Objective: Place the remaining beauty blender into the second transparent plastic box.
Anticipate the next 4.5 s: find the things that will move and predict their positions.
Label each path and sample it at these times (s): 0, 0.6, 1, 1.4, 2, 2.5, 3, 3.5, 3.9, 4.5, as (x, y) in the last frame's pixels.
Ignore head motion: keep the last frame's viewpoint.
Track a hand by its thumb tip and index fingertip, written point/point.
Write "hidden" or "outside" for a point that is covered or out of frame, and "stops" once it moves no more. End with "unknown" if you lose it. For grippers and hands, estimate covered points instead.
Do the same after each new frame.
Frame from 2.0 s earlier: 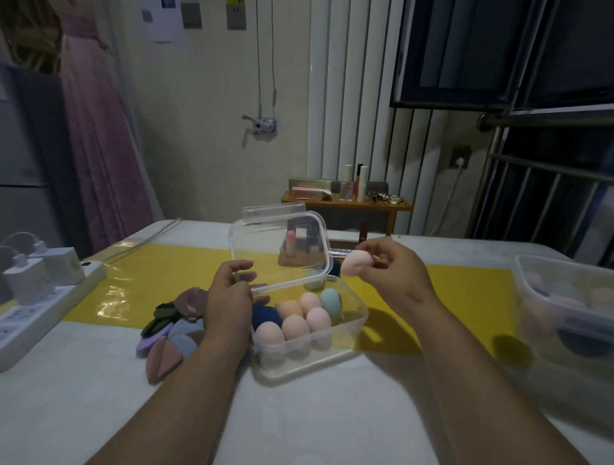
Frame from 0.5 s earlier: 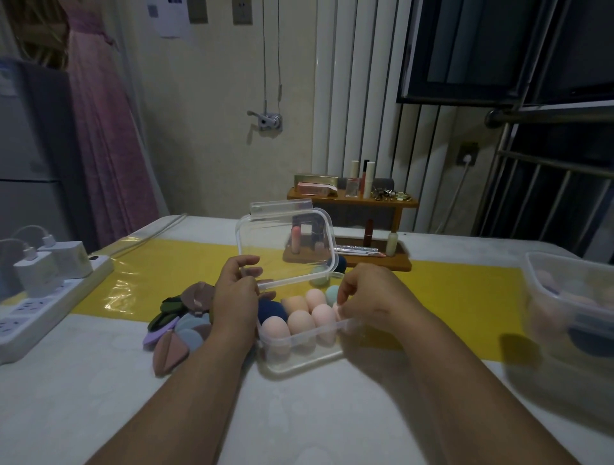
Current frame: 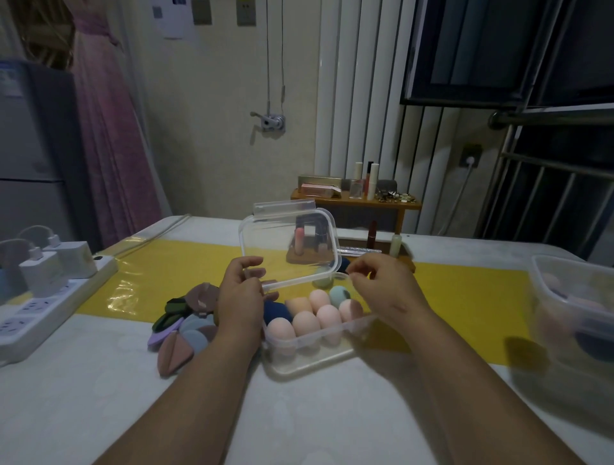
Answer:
navy blue beauty blender: (343, 265) (340, 267) (347, 264) (360, 255) (296, 321) (292, 326) (291, 344) (290, 351) stops
left hand: (251, 292)/(264, 261) (243, 288)/(251, 259) (243, 289)/(251, 260) (253, 292)/(264, 261) stops
right hand: (355, 271)/(343, 269) (335, 283)/(335, 263) (345, 280)/(342, 253) (366, 245)/(363, 238) (289, 307)/(295, 315) (284, 333)/(292, 327) (288, 323)/(294, 331) (281, 331)/(289, 327) (292, 331)/(291, 327) (290, 334)/(296, 322)

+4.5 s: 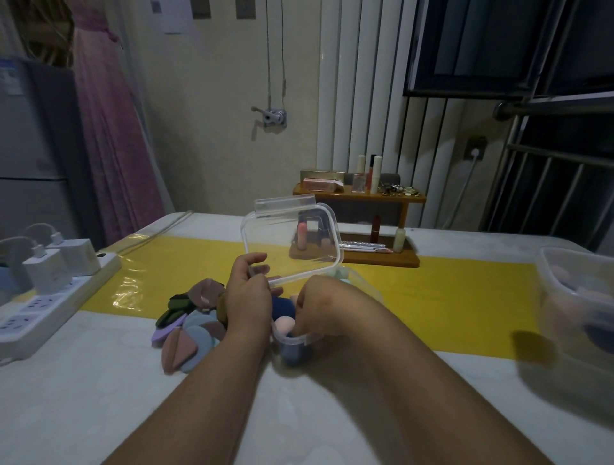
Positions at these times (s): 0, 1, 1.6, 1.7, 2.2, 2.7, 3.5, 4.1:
navy blue beauty blender: (294, 349) (290, 334) stops
pale green beauty blender: (338, 273) (338, 273) (338, 273) (334, 273) (336, 278) (339, 283) (327, 320) (321, 339)
clear plastic box with hinged lid: (310, 329) (312, 323) (303, 314) (304, 315) (307, 316) (315, 322) stops
left hand: (258, 287)/(269, 257) (251, 286)/(262, 256) (228, 276)/(239, 253) (230, 278)/(241, 254) (236, 277)/(245, 254) (251, 286)/(263, 257) stops
right hand: (294, 329)/(300, 318) (326, 275)/(327, 291) (347, 280)/(341, 251) (336, 285)/(328, 259) (354, 284)/(354, 276) (330, 268)/(337, 272) (317, 317)/(316, 323) (314, 314)/(311, 316)

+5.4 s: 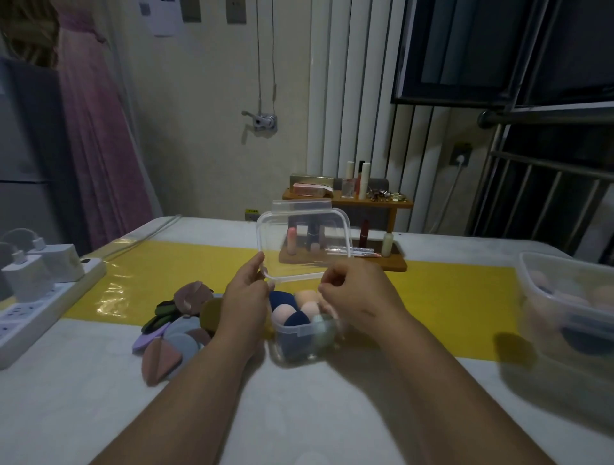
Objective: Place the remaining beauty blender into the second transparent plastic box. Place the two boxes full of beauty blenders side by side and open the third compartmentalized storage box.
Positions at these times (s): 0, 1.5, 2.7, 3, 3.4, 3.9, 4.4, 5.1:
pale pink beauty blender: (323, 298) (323, 298) (323, 298) (369, 315) (368, 307) hidden hidden hidden
pale green beauty blender: (324, 333) (324, 333) (324, 333) (325, 328) (329, 321) hidden hidden hidden
clear plastic box with hinged lid: (315, 322) (334, 321) (332, 314) (331, 313) (334, 303) (318, 287) (291, 275) (286, 275)
left hand: (265, 288)/(260, 253) (264, 257)/(283, 270) (317, 313)/(308, 293) (313, 327)/(308, 290) (324, 302)/(313, 277) (285, 274)/(281, 276) (270, 295)/(265, 260) (366, 282)/(358, 231)
right hand: (324, 282)/(320, 284) (386, 275)/(373, 274) (350, 346)/(351, 284) (349, 343)/(351, 281) (341, 321)/(349, 272) (335, 304)/(350, 276) (333, 312)/(326, 262) (428, 241)/(420, 209)

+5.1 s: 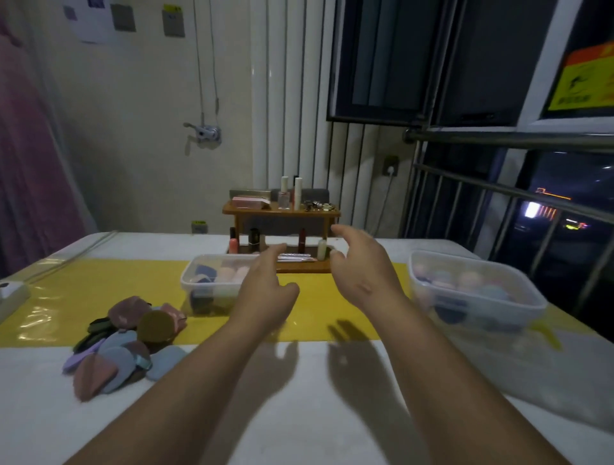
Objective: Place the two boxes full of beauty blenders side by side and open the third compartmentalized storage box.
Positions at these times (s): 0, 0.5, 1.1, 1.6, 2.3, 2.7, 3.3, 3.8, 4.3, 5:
clear plastic box with hinged lid: (223, 284) (223, 284) (223, 284) (223, 284) (230, 280) (235, 278) stops
clear plastic box full of beauty blenders: (472, 292) (472, 292) (425, 277) (331, 286) (327, 283) (322, 278) stops
compartment storage box with yellow handle: (523, 364) (523, 364) (523, 364) (523, 364) (523, 364) (523, 364) (523, 364) (523, 364) (475, 345) (400, 334)
left hand: (293, 283)/(286, 240) (416, 299)/(414, 241) (409, 299)/(404, 255) (321, 297)/(311, 262) (271, 304)/(269, 263) (277, 305)/(274, 264) (279, 291)/(278, 255) (361, 315)/(364, 266) (478, 363)/(475, 292) (397, 361)/(397, 324)
right hand: (338, 246)/(334, 220) (461, 262)/(454, 237) (444, 264)/(443, 259) (332, 298)/(332, 277) (308, 288)/(300, 269) (305, 284)/(294, 266) (312, 283)/(305, 255) (405, 295)/(398, 275) (525, 329)/(526, 321) (446, 320)/(432, 320)

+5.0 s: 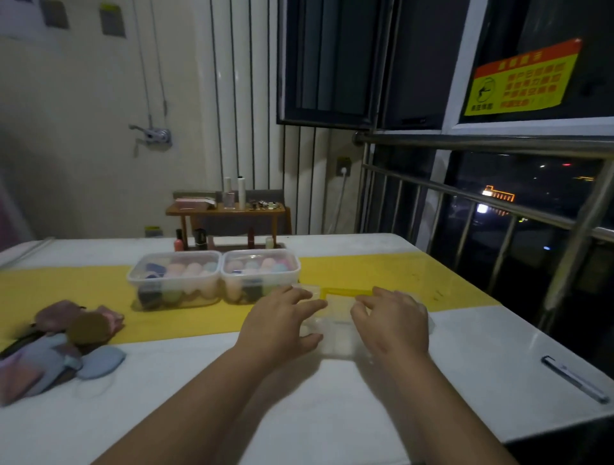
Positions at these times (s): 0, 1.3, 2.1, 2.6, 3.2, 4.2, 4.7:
compartment storage box with yellow handle: (341, 321) (223, 328) (216, 331) (208, 331) (201, 336) stops
left hand: (319, 340)/(322, 308) (172, 366)/(163, 325) (171, 346)/(153, 303) (149, 306)/(126, 297) (149, 269)/(153, 245) (120, 281)/(131, 270) (100, 312)/(101, 307)
right hand: (360, 300)/(353, 302) (250, 345)/(247, 318) (236, 337)/(244, 309) (240, 301)/(257, 288) (216, 265)/(216, 249) (171, 283)/(168, 279) (141, 298)/(133, 300)

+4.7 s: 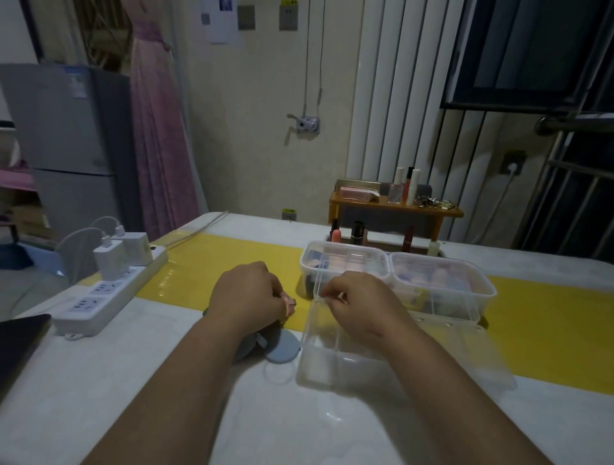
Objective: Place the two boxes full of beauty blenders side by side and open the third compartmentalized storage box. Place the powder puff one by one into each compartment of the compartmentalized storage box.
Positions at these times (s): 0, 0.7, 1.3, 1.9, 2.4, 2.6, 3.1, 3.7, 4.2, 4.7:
olive round powder puff: hidden (294, 293) (317, 291) (330, 312) (325, 327) (318, 333) stops
pink powder puff: (287, 304) (287, 304) (287, 304) (287, 304) (287, 304) (287, 304) (287, 304) (283, 310) (291, 305) (294, 282)
left hand: (285, 295)/(283, 289) (282, 285)/(286, 280) (299, 285)/(298, 285) (278, 283)/(287, 279) (275, 282)/(285, 277) (274, 282)/(284, 276) (275, 282)/(278, 274) (273, 290)/(281, 284) (296, 286)/(291, 286) (286, 267)/(281, 263)
right hand: (328, 293)/(316, 292) (335, 301)/(319, 294) (333, 289)/(325, 290) (342, 299)/(334, 301) (336, 314)/(316, 313) (337, 318)/(311, 314) (338, 316)/(313, 318) (341, 302)/(320, 307) (343, 305)/(321, 308) (347, 298)/(325, 284)

